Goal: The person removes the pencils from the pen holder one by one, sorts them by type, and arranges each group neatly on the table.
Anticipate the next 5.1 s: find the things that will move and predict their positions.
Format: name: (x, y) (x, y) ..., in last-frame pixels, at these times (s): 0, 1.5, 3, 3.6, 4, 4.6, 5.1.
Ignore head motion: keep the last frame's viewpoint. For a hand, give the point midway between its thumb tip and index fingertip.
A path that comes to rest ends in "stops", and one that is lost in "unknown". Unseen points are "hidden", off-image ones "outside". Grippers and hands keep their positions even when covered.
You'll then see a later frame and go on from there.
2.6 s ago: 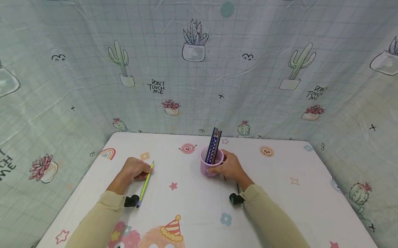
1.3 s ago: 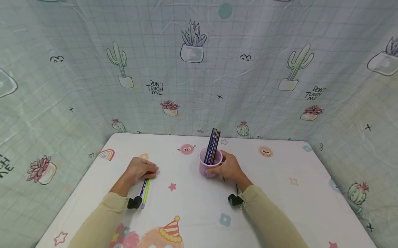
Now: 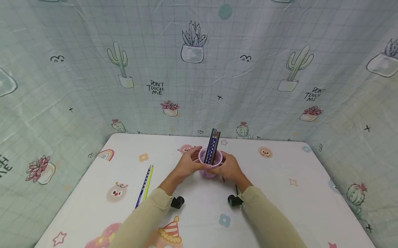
black pencil with white eraser: hidden (216, 147) (240, 136) (243, 149) (243, 157) (243, 168) (241, 175)
right hand: (208, 162) (217, 137) (244, 116) (241, 130) (240, 137) (239, 149) (237, 157)

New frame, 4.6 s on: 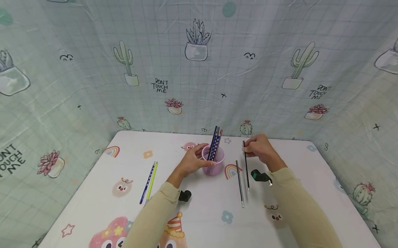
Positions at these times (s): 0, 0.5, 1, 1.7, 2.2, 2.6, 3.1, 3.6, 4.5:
black pencil with white eraser: (246, 166) (244, 173) (243, 180) (242, 183) (240, 183) stops
right hand: (242, 147) (240, 155) (240, 162) (238, 166) (236, 166) (233, 169) (232, 161) (217, 159) (211, 159)

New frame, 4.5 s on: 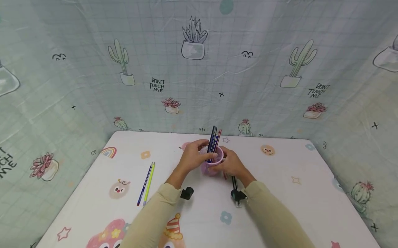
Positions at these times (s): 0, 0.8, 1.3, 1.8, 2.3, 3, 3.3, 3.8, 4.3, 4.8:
blue pencil with white dots: hidden (213, 142) (198, 138) (176, 136) (158, 152) (152, 177) (151, 182) (149, 184) stops
left hand: (211, 147) (213, 147) (199, 132) (177, 127) (160, 144) (155, 168) (154, 174) (151, 176) (149, 177) (147, 175)

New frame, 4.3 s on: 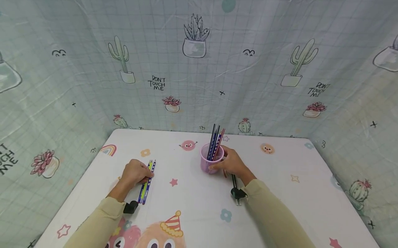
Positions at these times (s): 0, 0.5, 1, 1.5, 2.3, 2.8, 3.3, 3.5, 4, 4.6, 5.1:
red pencil: (220, 143) (220, 143) (220, 143) (220, 143) (220, 143) (220, 143) (220, 143) (220, 143) (219, 142) (226, 134) (236, 140)
left hand: (149, 176) (147, 174) (164, 161) (176, 158) (195, 153) (209, 152) stops
right hand: (210, 158) (210, 158) (210, 158) (210, 158) (210, 158) (210, 158) (215, 154) (220, 144) (221, 134) (230, 118) (235, 121)

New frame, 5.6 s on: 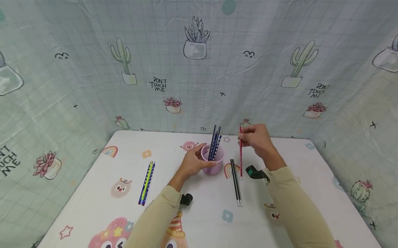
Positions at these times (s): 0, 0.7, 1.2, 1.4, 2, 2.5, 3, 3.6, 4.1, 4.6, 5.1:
red pencil: (241, 153) (243, 163) (243, 169) (243, 171) (242, 174) (241, 177) (241, 179) (240, 181) stops
right hand: (239, 133) (238, 144) (238, 150) (237, 152) (237, 155) (236, 159) (236, 162) (236, 165) (235, 166) (233, 160) (222, 156)

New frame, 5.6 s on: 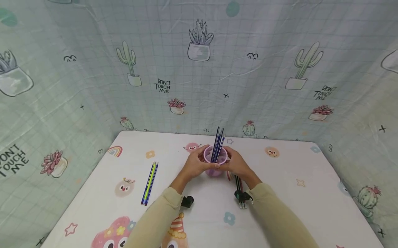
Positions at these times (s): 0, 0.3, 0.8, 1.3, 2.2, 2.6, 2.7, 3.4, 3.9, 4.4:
dark blue patterned pencil: (215, 144) (215, 144) (220, 144) (220, 142) (214, 140) (205, 133) (200, 133) (172, 145) (161, 160) (157, 170)
left hand: (213, 155) (212, 153) (217, 146) (222, 150) (213, 135) (203, 126) (198, 126) (170, 138) (161, 152) (158, 162)

